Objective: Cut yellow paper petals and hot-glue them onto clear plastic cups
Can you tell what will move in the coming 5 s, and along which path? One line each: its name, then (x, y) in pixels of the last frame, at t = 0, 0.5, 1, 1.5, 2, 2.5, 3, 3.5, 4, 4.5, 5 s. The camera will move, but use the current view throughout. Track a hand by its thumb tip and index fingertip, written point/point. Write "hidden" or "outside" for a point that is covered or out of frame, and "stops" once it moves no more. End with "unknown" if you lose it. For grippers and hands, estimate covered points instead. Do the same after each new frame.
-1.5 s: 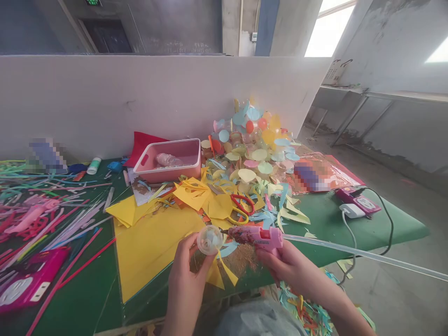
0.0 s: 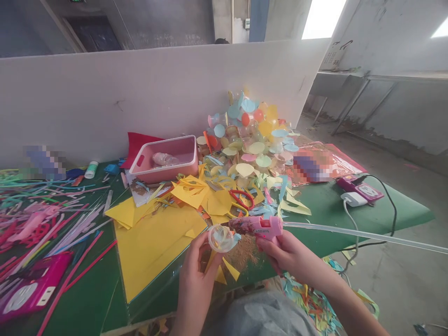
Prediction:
pink hot glue gun: (263, 227) (271, 223) (262, 232) (263, 227) (264, 235) (263, 237) (272, 230) (308, 198) (286, 204) (293, 210) (293, 210)
clear plastic cup: (220, 240) (216, 237) (224, 244) (225, 242) (221, 240) (219, 239) (212, 235) (190, 228) (190, 221) (202, 220) (210, 227)
left hand: (219, 250)/(209, 236) (216, 247)/(209, 233) (220, 250)/(213, 236) (221, 249)/(215, 235) (219, 247)/(214, 234) (218, 246)/(213, 233) (211, 244)/(203, 234) (189, 236)/(179, 231) (189, 227)/(180, 223) (202, 226)/(193, 221) (210, 234)/(202, 224)
right hand: (256, 238)/(271, 260) (261, 234)/(280, 253) (254, 244)/(274, 263) (255, 239)/(277, 261) (257, 249)/(279, 269) (257, 249)/(277, 270) (264, 242)/(281, 261) (304, 206)/(309, 214) (280, 203)/(283, 208) (227, 191)/(226, 196) (230, 197)/(222, 192)

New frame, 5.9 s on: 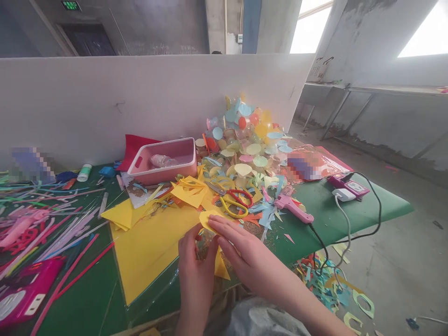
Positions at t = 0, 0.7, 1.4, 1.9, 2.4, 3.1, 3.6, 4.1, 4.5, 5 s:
small yellow paper piece: (209, 221) (216, 227) (213, 225) (208, 219) (204, 220) (198, 214) (179, 209) (177, 206) (181, 211) (183, 215)
red and yellow scissors: (232, 201) (232, 201) (232, 201) (232, 201) (232, 201) (225, 197) (223, 194) (224, 212) (224, 221) (224, 225)
left hand: (213, 236)/(203, 226) (214, 240)/(205, 229) (212, 240)/(208, 228) (211, 233)/(203, 222) (195, 220)/(198, 214) (195, 211)/(188, 206) (175, 206)/(168, 205) (174, 203)/(165, 199) (177, 206)/(164, 202) (178, 211)/(167, 205)
right hand: (218, 241)/(205, 224) (213, 251)/(213, 210) (200, 261)/(207, 215) (205, 242)/(203, 211) (202, 236)/(196, 217) (232, 204)/(234, 203) (220, 199)/(229, 199) (216, 221)/(227, 220) (216, 234)/(227, 230) (215, 243)/(224, 235)

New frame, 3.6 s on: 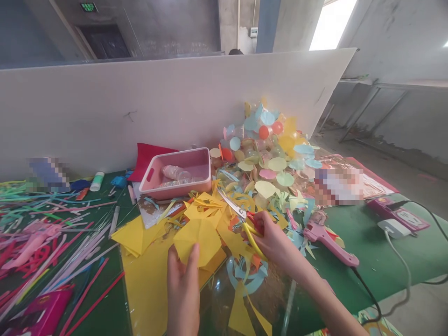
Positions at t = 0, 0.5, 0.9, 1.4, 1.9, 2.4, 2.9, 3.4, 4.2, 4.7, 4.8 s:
small yellow paper piece: (197, 241) (196, 241) (200, 247) (203, 253) (206, 268) (204, 283) (210, 298) (212, 303) (206, 300) (212, 300) (212, 298)
red and yellow scissors: (246, 222) (253, 255) (253, 267) (255, 276) (261, 291) (267, 308) (275, 318) (282, 329) (283, 328) (283, 332) (282, 327)
left hand: (194, 241)/(184, 233) (194, 242)/(182, 229) (198, 245)/(180, 231) (198, 252)/(184, 235) (203, 267)/(195, 246) (201, 286)/(189, 257) (216, 305)/(207, 272) (218, 309)/(210, 274) (217, 305)/(210, 275) (222, 309)/(214, 277) (223, 307)/(216, 277)
right hand: (244, 230)/(254, 229) (246, 273)/(257, 266) (247, 289)/(258, 279) (249, 310)/(254, 287) (250, 332)/(265, 305) outside/(276, 325) outside outside outside outside outside

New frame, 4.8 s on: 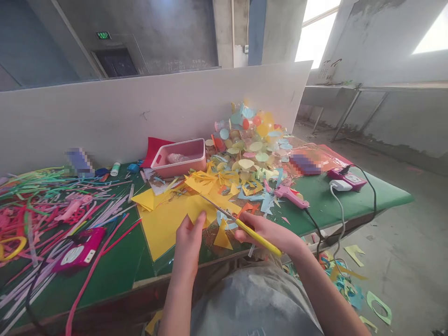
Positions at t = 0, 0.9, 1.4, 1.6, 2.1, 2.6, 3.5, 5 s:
small yellow paper piece: (199, 211) (201, 209) (206, 212) (206, 212) (207, 213) (201, 211) (203, 212) (213, 211)
red and yellow scissors: (239, 220) (240, 216) (240, 219) (241, 218) (243, 219) (245, 214) (242, 221) (239, 192)
right hand: (230, 236)/(244, 234) (230, 232)/(242, 230) (232, 235)/(245, 232) (233, 234)/(248, 232) (237, 237)/(243, 232) (237, 230)/(250, 231) (233, 241)/(243, 230) (213, 207)/(214, 202)

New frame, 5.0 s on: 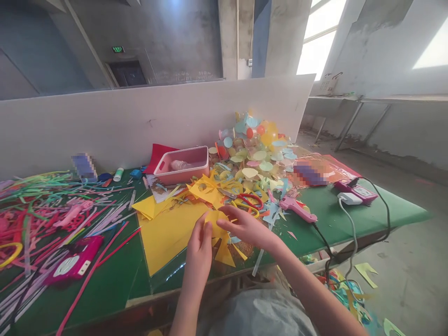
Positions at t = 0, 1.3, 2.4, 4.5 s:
small yellow paper piece: (216, 222) (222, 225) (210, 221) (210, 215)
left hand: (209, 221)/(209, 214) (217, 223)/(217, 220) (209, 219)/(209, 213) (181, 157)/(182, 157)
right hand: (216, 219)/(217, 213) (225, 214)/(227, 224) (237, 198)/(233, 194) unknown

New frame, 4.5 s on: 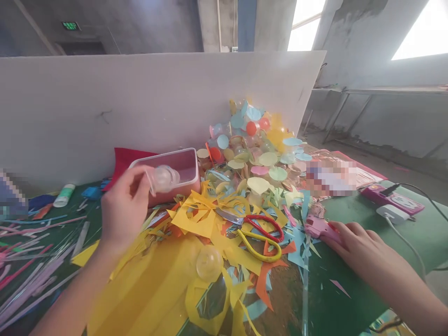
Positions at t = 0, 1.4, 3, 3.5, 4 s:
pink hot glue gun: hidden (265, 244) (261, 248) (267, 250) (272, 251)
clear plastic cup: (160, 179) (190, 224) (196, 225) stops
left hand: (151, 175)/(154, 172) (186, 221)/(185, 218) (190, 223)/(189, 220) stops

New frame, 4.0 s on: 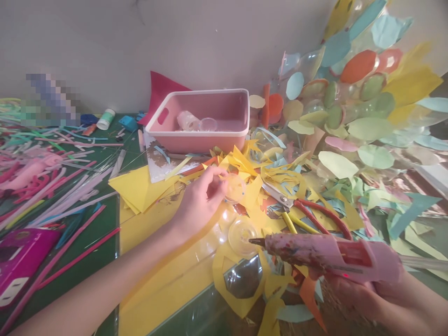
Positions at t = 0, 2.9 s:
clear plastic cup: (233, 188) (249, 229)
left hand: (226, 184)/(226, 180) (248, 212)/(251, 212)

